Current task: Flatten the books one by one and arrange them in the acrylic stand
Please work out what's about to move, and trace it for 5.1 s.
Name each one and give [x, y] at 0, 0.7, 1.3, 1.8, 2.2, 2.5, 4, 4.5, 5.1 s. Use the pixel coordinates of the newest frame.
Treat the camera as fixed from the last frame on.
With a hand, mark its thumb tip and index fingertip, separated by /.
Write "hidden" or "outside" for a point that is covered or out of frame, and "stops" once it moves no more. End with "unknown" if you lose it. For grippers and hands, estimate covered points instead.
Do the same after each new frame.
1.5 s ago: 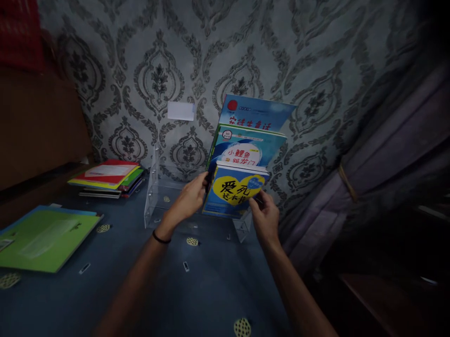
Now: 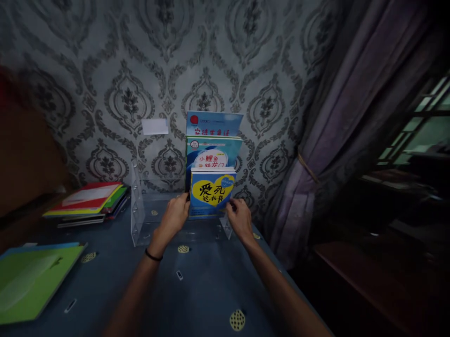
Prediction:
green book with girl on the cover: [30, 281] [30, 281] [30, 281] [30, 281] [13, 282] [15, 284] [148, 327] [144, 332] [141, 333]
left hand: [188, 201]/[193, 197] [170, 231]/[176, 222] [169, 250]/[178, 243] [146, 260]/[159, 248] [56, 288]/[46, 270] [29, 314]/[41, 286] [114, 303]/[121, 281] outside/[139, 307] outside
right hand: [227, 203]/[224, 201] [236, 231]/[229, 226] [229, 236]/[223, 225] [222, 239]/[218, 227] [221, 239]/[218, 226] [221, 239]/[218, 227] outside/[130, 315] [179, 332]/[171, 291] outside

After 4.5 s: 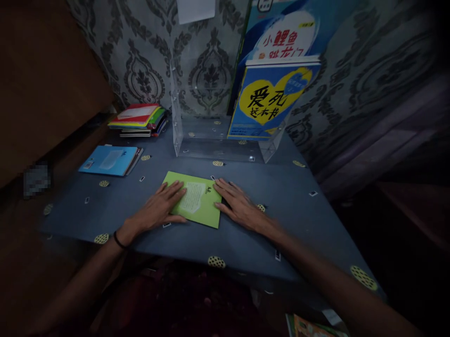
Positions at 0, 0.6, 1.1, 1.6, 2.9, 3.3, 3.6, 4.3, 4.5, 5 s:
green book with girl on the cover: [191, 198] [190, 198] [189, 197] [191, 198] [190, 197] [194, 191] [197, 179] [197, 203] stops
left hand: [184, 213]/[187, 188] [182, 218]/[193, 204] [153, 220]/[162, 208] [177, 183]/[181, 178] [176, 209]/[200, 202] [185, 201]/[187, 202] [179, 174]/[174, 180] [173, 187]/[178, 182] [174, 187]/[178, 179] [175, 186]/[178, 175]
right hand: [215, 204]/[210, 184] [209, 220]/[200, 203] [209, 222]/[199, 207] [209, 219]/[201, 203] [220, 201]/[211, 195] [229, 195]/[216, 190] [225, 189]/[220, 171] [208, 189]/[204, 189] [180, 195]/[173, 182] [204, 180]/[199, 171]

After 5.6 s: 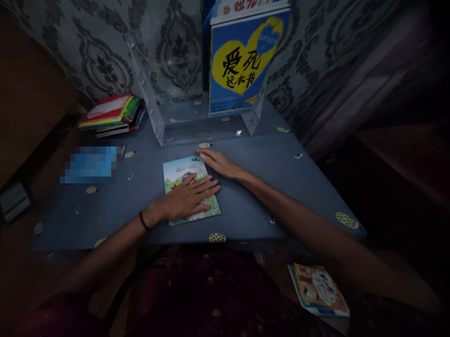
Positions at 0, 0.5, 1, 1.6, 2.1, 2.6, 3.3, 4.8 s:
green book with girl on the cover: [191, 188] [188, 187] [190, 189] [195, 189] [189, 173] [192, 161] [201, 163] [200, 157]
left hand: [210, 208]/[220, 188] [210, 236]/[220, 207] [183, 199]/[173, 175] [166, 180]/[162, 175] [162, 154]/[174, 159] unknown
right hand: [199, 155]/[192, 153] [194, 178]/[190, 164] [204, 203]/[195, 184] [206, 199]/[200, 180] [204, 178]/[203, 160] [208, 166]/[201, 156] [212, 172]/[208, 165] [214, 167]/[212, 170]

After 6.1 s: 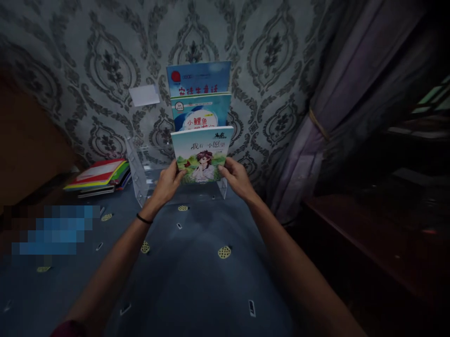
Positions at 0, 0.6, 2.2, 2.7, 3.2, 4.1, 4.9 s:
green book with girl on the cover: [202, 157] [206, 167] [207, 178] [205, 179] [202, 180] [205, 183] [196, 187]
left hand: [185, 170]/[185, 166] [187, 178]/[189, 176] [190, 185]/[185, 183] [187, 181]/[180, 181] [176, 177]/[172, 176] [119, 209]/[121, 206] [88, 229]/[86, 221]
right hand: [217, 165]/[212, 163] [220, 175]/[218, 173] [221, 174]/[221, 171] [221, 174]/[223, 170] [223, 171]/[226, 165] [220, 174]/[220, 161] [218, 169]/[218, 158]

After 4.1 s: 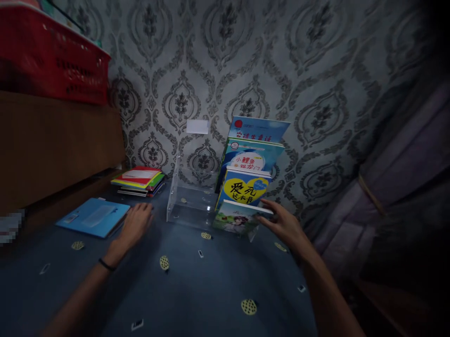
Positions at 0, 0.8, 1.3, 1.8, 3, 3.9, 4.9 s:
light blue book: [94, 217] [97, 214] [94, 222] [84, 252] [77, 263] [163, 285] [168, 282]
left hand: [153, 215]/[154, 212] [120, 223]/[120, 215] [108, 235]/[108, 229] [114, 256]/[106, 255] [92, 233]/[84, 226] [150, 257]/[151, 252] [225, 217]/[232, 206]
right hand: [258, 215]/[259, 201] [266, 212]/[264, 200] [230, 231]/[224, 217] [191, 262]/[185, 255] [175, 277]/[171, 274] [162, 297]/[156, 285] [242, 217]/[236, 205]

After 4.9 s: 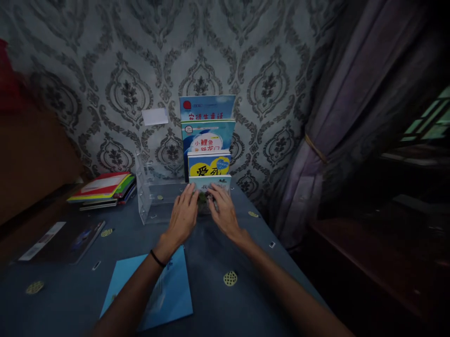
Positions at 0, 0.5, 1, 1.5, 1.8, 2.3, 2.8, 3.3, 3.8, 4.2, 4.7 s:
left hand: [195, 204]/[200, 191] [194, 194]/[199, 187] [195, 192]/[200, 187] [190, 191]/[193, 183] [190, 192]/[193, 186] [192, 187]/[190, 191] stops
right hand: [211, 199]/[203, 189] [209, 193]/[200, 185] [225, 187]/[216, 181] [228, 185]/[219, 183] [230, 184]/[221, 182] [230, 185]/[221, 183] [232, 182]/[223, 179] stops

